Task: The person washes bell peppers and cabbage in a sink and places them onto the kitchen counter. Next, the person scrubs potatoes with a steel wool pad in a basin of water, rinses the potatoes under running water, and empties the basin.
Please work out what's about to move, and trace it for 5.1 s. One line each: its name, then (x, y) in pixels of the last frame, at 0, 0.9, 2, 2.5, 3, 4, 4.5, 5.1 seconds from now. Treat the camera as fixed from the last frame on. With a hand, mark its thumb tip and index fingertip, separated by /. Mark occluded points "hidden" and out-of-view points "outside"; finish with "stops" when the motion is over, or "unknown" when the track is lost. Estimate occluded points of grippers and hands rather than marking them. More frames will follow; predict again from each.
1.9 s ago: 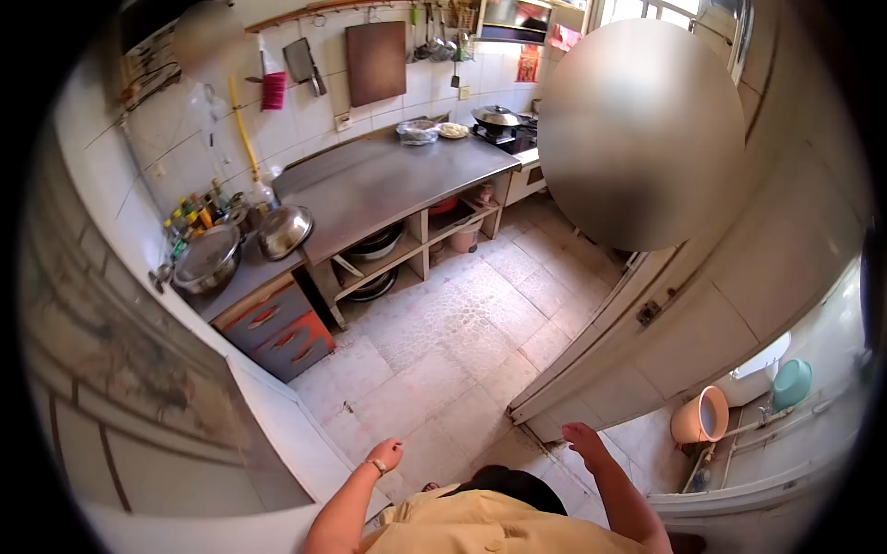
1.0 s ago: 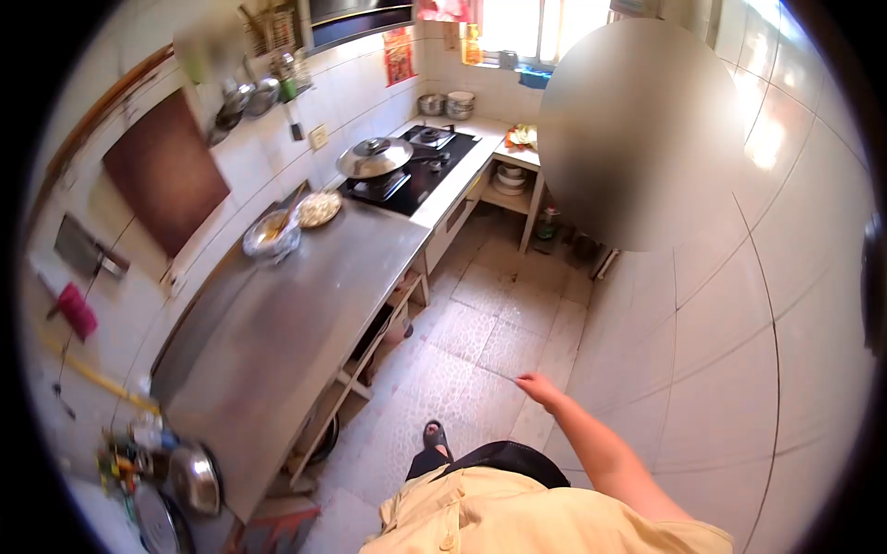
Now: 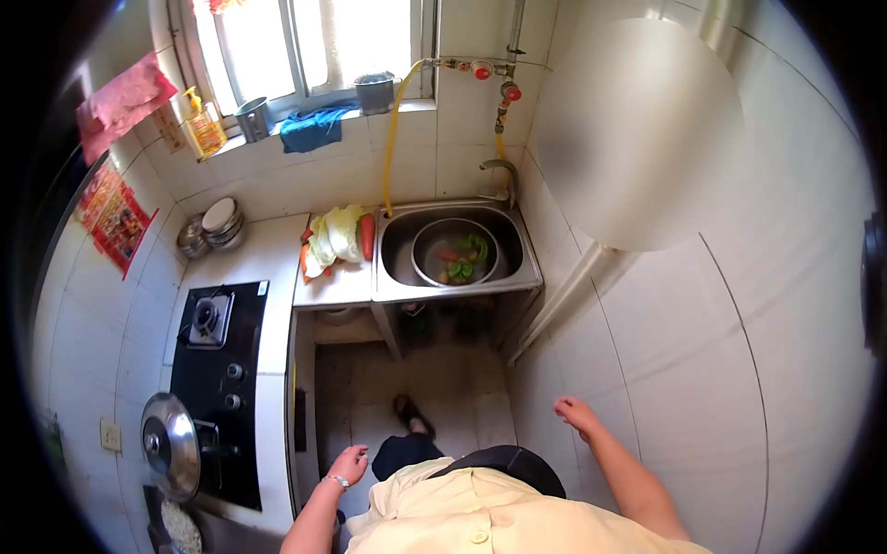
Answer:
small red carrot: (448, 255) hidden hidden (460, 247) (424, 246) (352, 244) stops
bunch of green peppers: (468, 259) (468, 259) (468, 259) (468, 259) (468, 259) (468, 259) (458, 292) (454, 255)
left hand: (366, 458)/(366, 449) (435, 272)/(431, 276) (457, 238)/(457, 236) (446, 251)/(445, 255) (461, 234)/(461, 235) (426, 249)/(428, 241) (444, 278)/(449, 264) (455, 239)/(456, 245)
right hand: (555, 404)/(553, 405) (444, 266)/(441, 261) (455, 242)/(447, 246) (462, 246)/(458, 249) (462, 243)/(451, 247) (461, 257)/(467, 256) (466, 273)/(471, 268) (463, 234)/(462, 230)

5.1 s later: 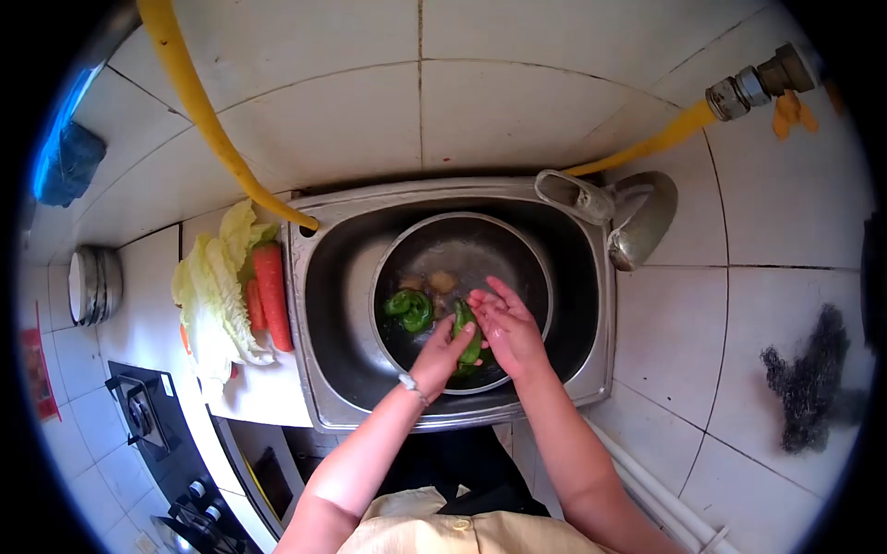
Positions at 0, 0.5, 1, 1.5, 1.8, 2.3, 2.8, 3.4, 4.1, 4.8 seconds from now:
bunch of green peppers: (464, 339) (448, 347) (475, 330) (475, 336) (471, 311) (463, 317) (474, 324) (475, 334) (482, 332) (466, 302)
left hand: (470, 326)/(470, 313) (441, 329)/(438, 325) (471, 325)/(452, 312) (431, 303)/(423, 285) (426, 331)/(421, 300) (430, 314)/(429, 300) (440, 311)/(437, 315) (453, 325)/(448, 319) (462, 310)/(467, 287) (386, 404)/(356, 374)
right hand: (490, 308)/(489, 280) (447, 376)/(455, 349) (481, 306)/(465, 315) (470, 323)/(463, 319) (464, 322)/(476, 309) (461, 317)/(477, 297) (490, 298)/(483, 301) (478, 293)/(485, 304) (474, 320)/(473, 297) (458, 307)/(460, 265)

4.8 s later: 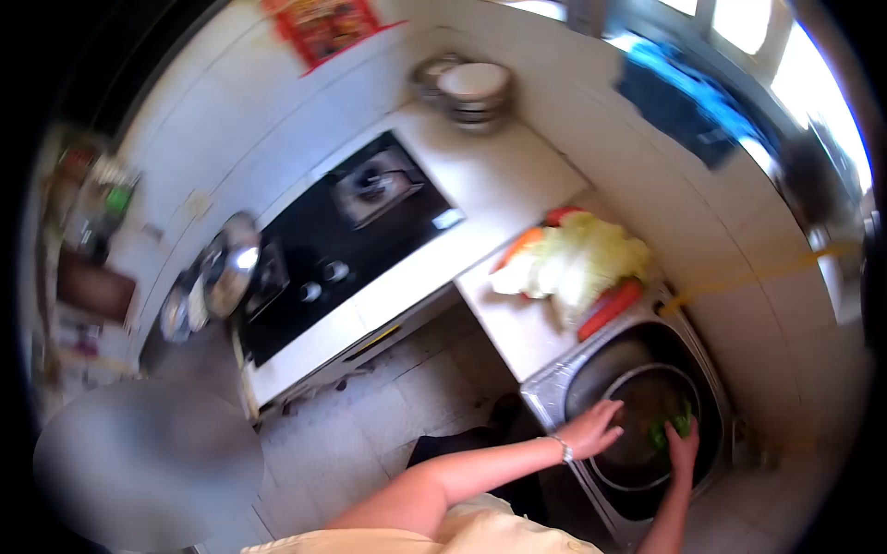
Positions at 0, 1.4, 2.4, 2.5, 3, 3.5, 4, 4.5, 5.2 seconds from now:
bunch of green peppers: (671, 429) (204, 380) hidden hidden hidden hidden hidden hidden (194, 378)
napa cabbage leaves: (575, 263) (575, 263) (575, 263) (575, 263) (584, 267) (588, 262) (579, 266) (648, 379) (186, 363)
large red carrot: (610, 309) (610, 309) (610, 309) (610, 309) (595, 306) (565, 305) (564, 331) hidden hidden
orange carrot: (518, 248) (518, 248) (518, 248) (518, 248) (554, 236) (574, 212) (571, 202) (637, 311) (107, 373)
left hand: (619, 430)/(619, 401) (182, 376)/(184, 379) (418, 294)/(418, 273) (469, 276)/(464, 261) (568, 253)/(565, 250) (574, 243)/(581, 199) (579, 230)/(585, 236) (651, 347)/(653, 354) (133, 363)/(158, 334)
right hand: (669, 428)/(685, 412) (238, 382)/(256, 378) (629, 388)/(630, 385) (632, 345)/(633, 347) (593, 263)/(616, 275) (594, 266)/(603, 285) (603, 269)/(584, 269) (678, 388)/(653, 374) (188, 340)/(202, 338)

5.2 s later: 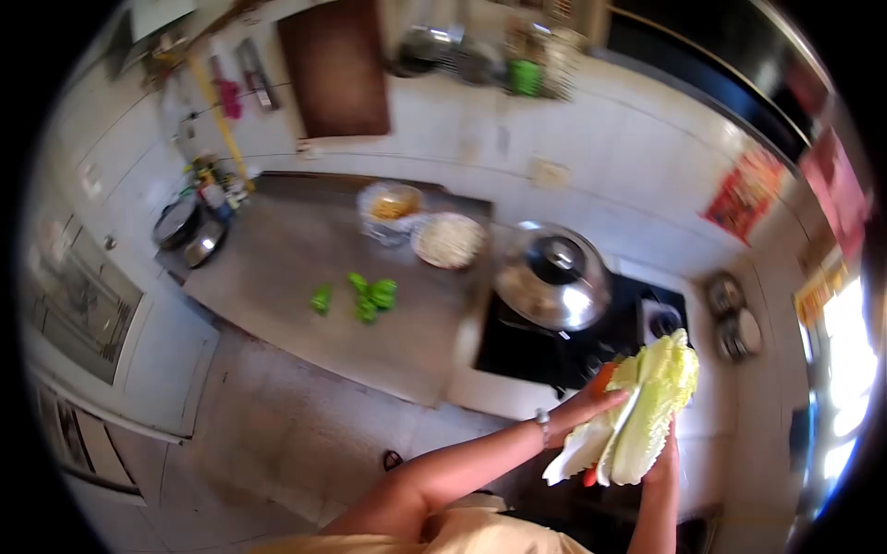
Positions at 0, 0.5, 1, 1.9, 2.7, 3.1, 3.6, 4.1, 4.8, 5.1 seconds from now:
napa cabbage leaves: (635, 413) (313, 272) (273, 236) (270, 229) (270, 229) hidden hidden hidden hidden hidden
orange carrot: (603, 378) (246, 239) (226, 200) (229, 217) (221, 259) hidden hidden hidden hidden hidden
left hand: (630, 392)/(630, 367) (286, 257)/(305, 262) (255, 223)/(268, 231) (246, 244)/(244, 241) (371, 378)/(386, 368) (535, 439)/(554, 435) (647, 529)/(657, 528) outside unknown
right hand: (669, 410)/(646, 398) (326, 247)/(320, 264) (278, 220)/(279, 235) (283, 241)/(294, 246) outside outside outside (641, 552)/(647, 549) outside outside

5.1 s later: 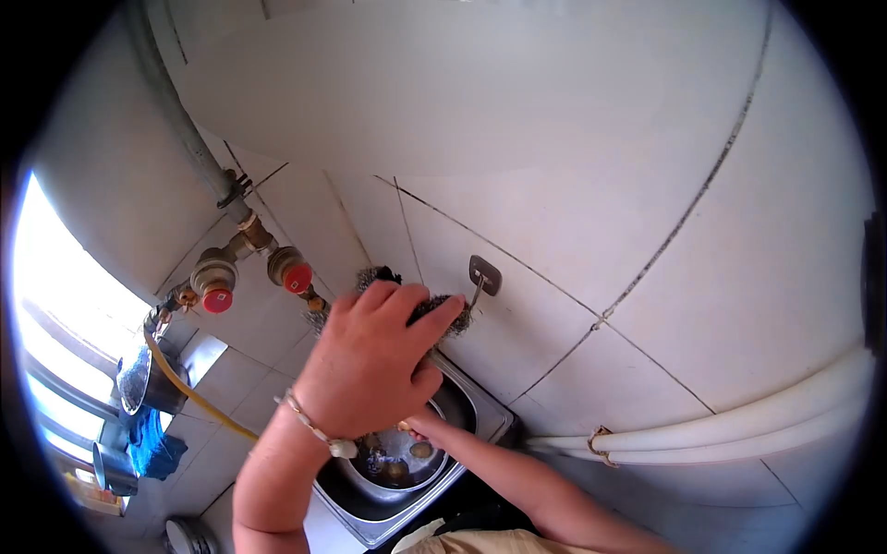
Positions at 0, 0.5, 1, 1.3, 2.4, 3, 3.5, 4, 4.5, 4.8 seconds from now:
steel wool pad: (395, 307) (415, 285) (375, 431) (388, 428) (379, 426) (378, 425) (390, 443) (384, 446) (385, 433) (383, 428)
small yellow potato: (406, 425) (406, 426) (410, 429) (408, 426) (403, 418) (396, 436) (415, 446) (404, 429) (396, 443) (391, 452)
left hand: (420, 358)/(457, 297) (388, 336)/(437, 253) (389, 435)/(372, 416) (392, 425)/(388, 420) (383, 427)/(379, 420) (376, 423)/(378, 420) (382, 441)/(383, 439) (387, 445)/(385, 441) (382, 432)/(379, 432) (378, 426)/(381, 425)
right hand: (389, 407)/(393, 416) (395, 412)/(398, 421) (404, 417)/(406, 421) (404, 423)/(399, 429) (403, 404)/(396, 415) (390, 423)/(391, 425) (397, 421)/(398, 427) (403, 436)/(400, 424) (391, 441)/(391, 430) (391, 459)/(388, 443)

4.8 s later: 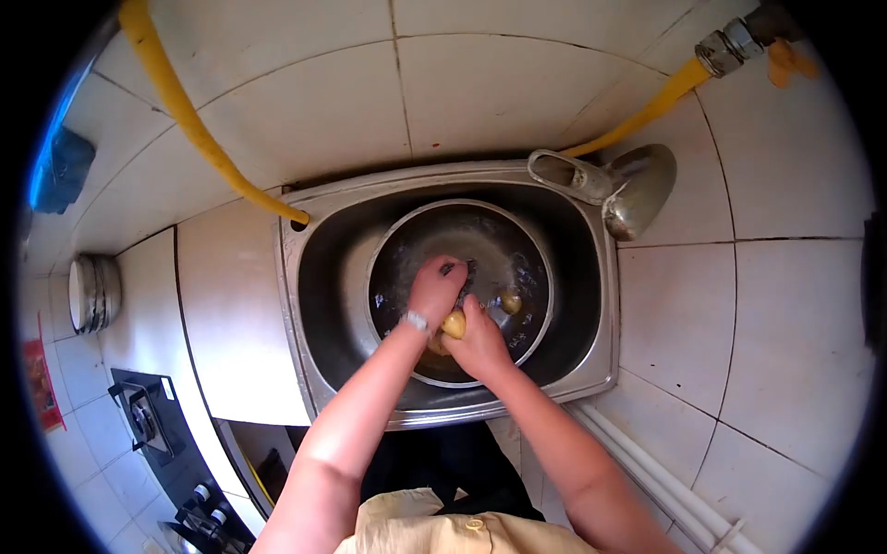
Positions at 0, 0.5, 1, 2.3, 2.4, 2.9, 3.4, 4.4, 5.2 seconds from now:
steel wool pad: (459, 273) (427, 275) (449, 273) (481, 304) (451, 279) (481, 299) (465, 271) (412, 317) (421, 333)
small yellow potato: (453, 324) (492, 300) (481, 309) (478, 321) (478, 322) (483, 315) (488, 307) (483, 288) (438, 304)
left hand: (460, 269)/(461, 268) (433, 277)/(426, 269) (462, 276)/(460, 272) (488, 306)/(485, 302) (459, 277)/(458, 272) (489, 295)/(486, 289) (478, 276)/(477, 276) (406, 298)/(405, 295) (411, 305)/(412, 303)
right hand: (446, 336)/(459, 307) (476, 311)/(486, 285) (467, 321)/(474, 292) (500, 298)/(485, 294) (490, 306)/(471, 304) (492, 289)/(479, 284) (500, 290)/(488, 291) (493, 277)/(466, 279) (453, 274)/(425, 284)

